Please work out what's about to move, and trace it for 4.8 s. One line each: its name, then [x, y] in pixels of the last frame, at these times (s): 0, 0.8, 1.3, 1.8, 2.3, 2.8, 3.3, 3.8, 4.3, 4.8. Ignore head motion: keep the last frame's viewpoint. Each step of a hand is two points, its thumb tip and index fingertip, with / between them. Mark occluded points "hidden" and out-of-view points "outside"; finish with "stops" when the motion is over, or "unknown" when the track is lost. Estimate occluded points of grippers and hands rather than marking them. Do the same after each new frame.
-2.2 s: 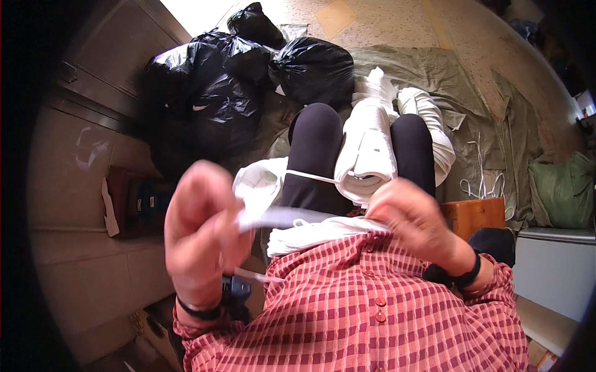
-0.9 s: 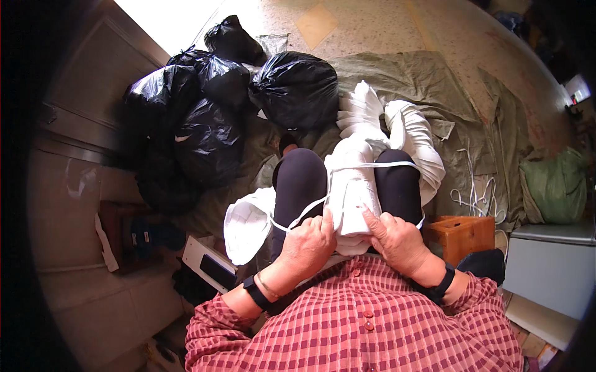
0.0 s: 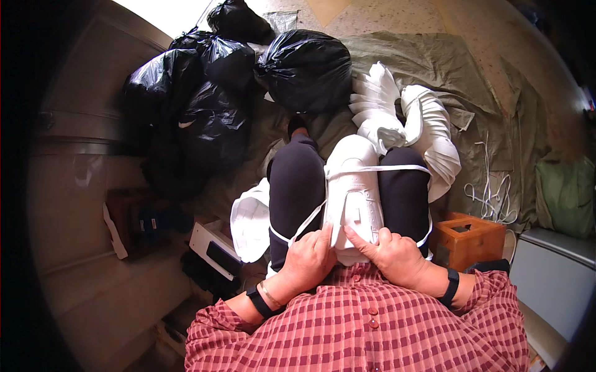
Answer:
white shoelace: [354, 169] [366, 166] [353, 170] [359, 167] [356, 107] [357, 187] [360, 189] [357, 187] [358, 187] [359, 180]
left hand: [329, 248]/[329, 221] [327, 222]/[332, 207] [288, 206]/[292, 182] [317, 240]/[328, 227] [245, 46]/[276, 36] [148, 155]/[163, 151] [327, 217]/[327, 198] [332, 206]/[334, 197] [337, 199]/[338, 197] [348, 208]/[343, 196]
right hand: [375, 249]/[349, 229] [399, 217]/[396, 209] [403, 235]/[398, 227] [396, 193]/[390, 190] [519, 134]/[512, 124] [547, 166]/[547, 162] [387, 196]/[385, 189] [388, 201]/[380, 189] [387, 198]/[380, 189] [377, 220]/[391, 199]

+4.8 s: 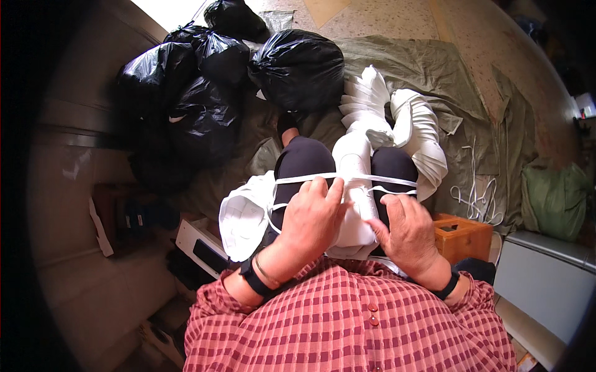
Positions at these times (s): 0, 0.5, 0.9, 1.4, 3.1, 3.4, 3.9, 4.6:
white shoelace: [354, 178] [352, 177] [367, 175] [368, 177] [339, 185] [358, 179] [433, 223] [357, 178]
left hand: [343, 205]/[337, 193] [339, 221]/[340, 203] [365, 195]/[358, 191] [364, 199]/[357, 194] [347, 254]/[342, 248] [349, 255]/[341, 252] outside [342, 205]/[331, 197]
right hand: [371, 217]/[386, 196] [364, 223]/[373, 214] [375, 199]/[381, 193] [379, 202]/[378, 188] [538, 342]/[539, 340] [531, 352]/[532, 349] [502, 350]/[512, 336] [361, 210]/[359, 200]

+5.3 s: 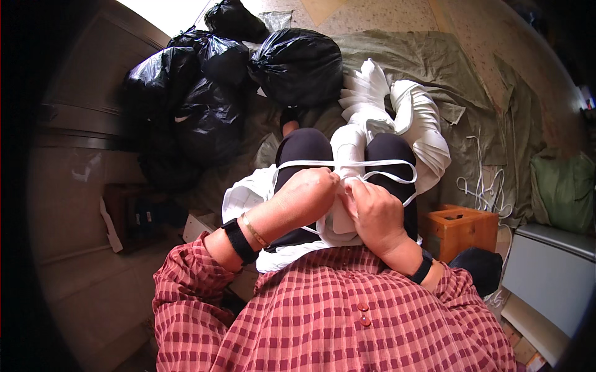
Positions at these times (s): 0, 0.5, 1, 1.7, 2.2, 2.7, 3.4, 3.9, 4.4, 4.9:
white shoelace: [348, 165] [347, 164] [344, 163] [344, 163] [382, 157] [371, 162] [347, 162] [226, 222] [326, 161] [338, 163]
white shoe upper: [345, 186] [341, 186] [341, 188] [349, 175] [349, 175] [349, 175] [348, 184] [345, 192] [346, 188] [350, 185]
left hand: [324, 195]/[320, 193] [332, 191]/[328, 192] [332, 190]/[332, 176] [329, 162]/[334, 160] [362, 149]/[374, 129] [372, 152]/[380, 132] [298, 130]/[323, 139] unknown
right hand: [348, 196]/[352, 186] [347, 186]/[348, 178] [372, 199]/[376, 192] [358, 169]/[346, 153] [433, 125]/[414, 120] [387, 150]/[384, 154] [361, 181]/[363, 150] [351, 183]/[331, 151] [388, 171]/[382, 174] [364, 181]/[355, 188]

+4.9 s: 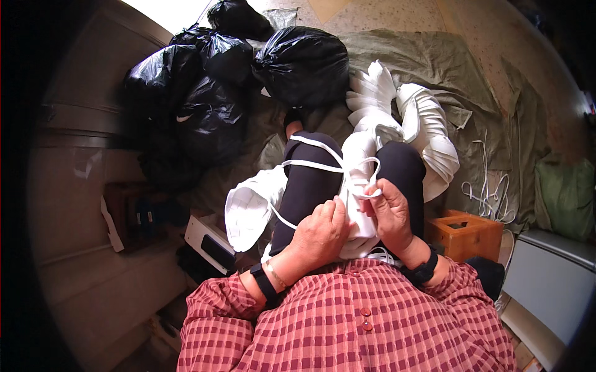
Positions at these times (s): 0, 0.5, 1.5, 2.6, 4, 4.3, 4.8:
white shoelace: [346, 172] [373, 182] [350, 196] [358, 188] [356, 193] [353, 192] [356, 183]
left hand: [349, 228]/[340, 200] [335, 220]/[342, 214] [325, 219]/[327, 216] [169, 190]/[177, 189] [326, 202]/[330, 195] [327, 195]/[329, 195] [333, 193]/[335, 193]
right hand: [373, 192]/[364, 198] [428, 192]/[427, 199] [399, 194]/[382, 196] [530, 180]/[527, 177] [382, 194]/[381, 189] stops

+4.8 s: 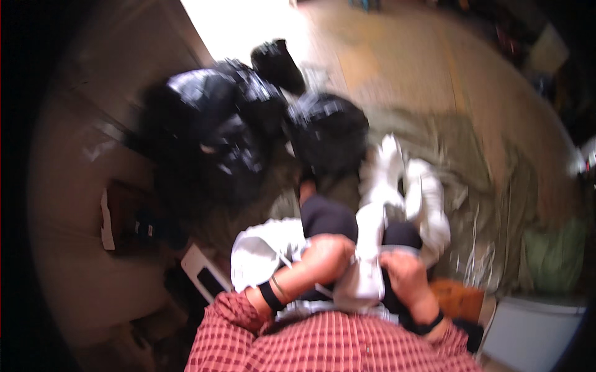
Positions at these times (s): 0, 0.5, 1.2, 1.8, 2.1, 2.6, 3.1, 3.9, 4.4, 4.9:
white shoelace: [368, 253] [376, 253] [382, 245] [376, 263] [376, 260] [370, 259] [381, 257] [377, 258] [341, 296] [286, 301]
white shoe upper: [364, 258] [375, 250] [380, 254] [371, 267] [370, 264] [369, 264] [373, 260] [373, 265] stops
left hand: [347, 258]/[348, 258] [366, 254]/[367, 250] [364, 255]/[368, 247] [357, 263]/[360, 261] [360, 264]/[357, 262] [350, 266]/[354, 261] [346, 272]/[352, 265] [373, 264]/[373, 259] [236, 329]/[244, 323] [156, 296]/[150, 284]
right hand: [390, 265]/[386, 263] [392, 265]/[394, 253] [400, 259]/[397, 254] [393, 276]/[392, 268] [392, 274]/[390, 265] [384, 273]/[382, 264] [381, 303]/[380, 303] [380, 266]/[384, 252] [371, 271]/[371, 235] [355, 290]/[352, 283]

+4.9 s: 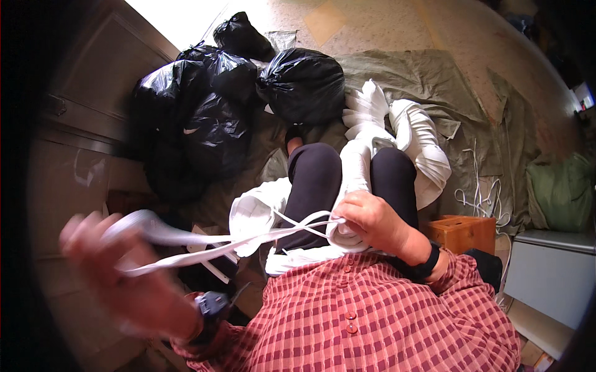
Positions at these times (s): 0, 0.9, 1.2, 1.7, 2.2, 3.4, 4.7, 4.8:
white shoelace: [251, 236] [354, 248] [361, 230] [361, 229] [364, 227] [378, 213] [350, 192] [353, 192]
white shoe upper: [352, 193] [352, 195] [354, 197] [354, 196] [355, 196] [351, 173] [351, 201] [351, 201]
left hand: [119, 241]/[113, 230] [352, 236]/[361, 220] [352, 235]/[361, 221] [354, 234]/[365, 216] [356, 232]/[365, 216] [368, 200]/[373, 179] [178, 176]/[187, 179] [199, 172]/[208, 175]
right hand: [342, 225]/[335, 217] [363, 240]/[352, 234] [376, 195]/[368, 188] [353, 184]/[355, 188] [365, 199]/[367, 192] [367, 203]/[356, 195] [488, 149]/[485, 140] [463, 153]/[460, 144]

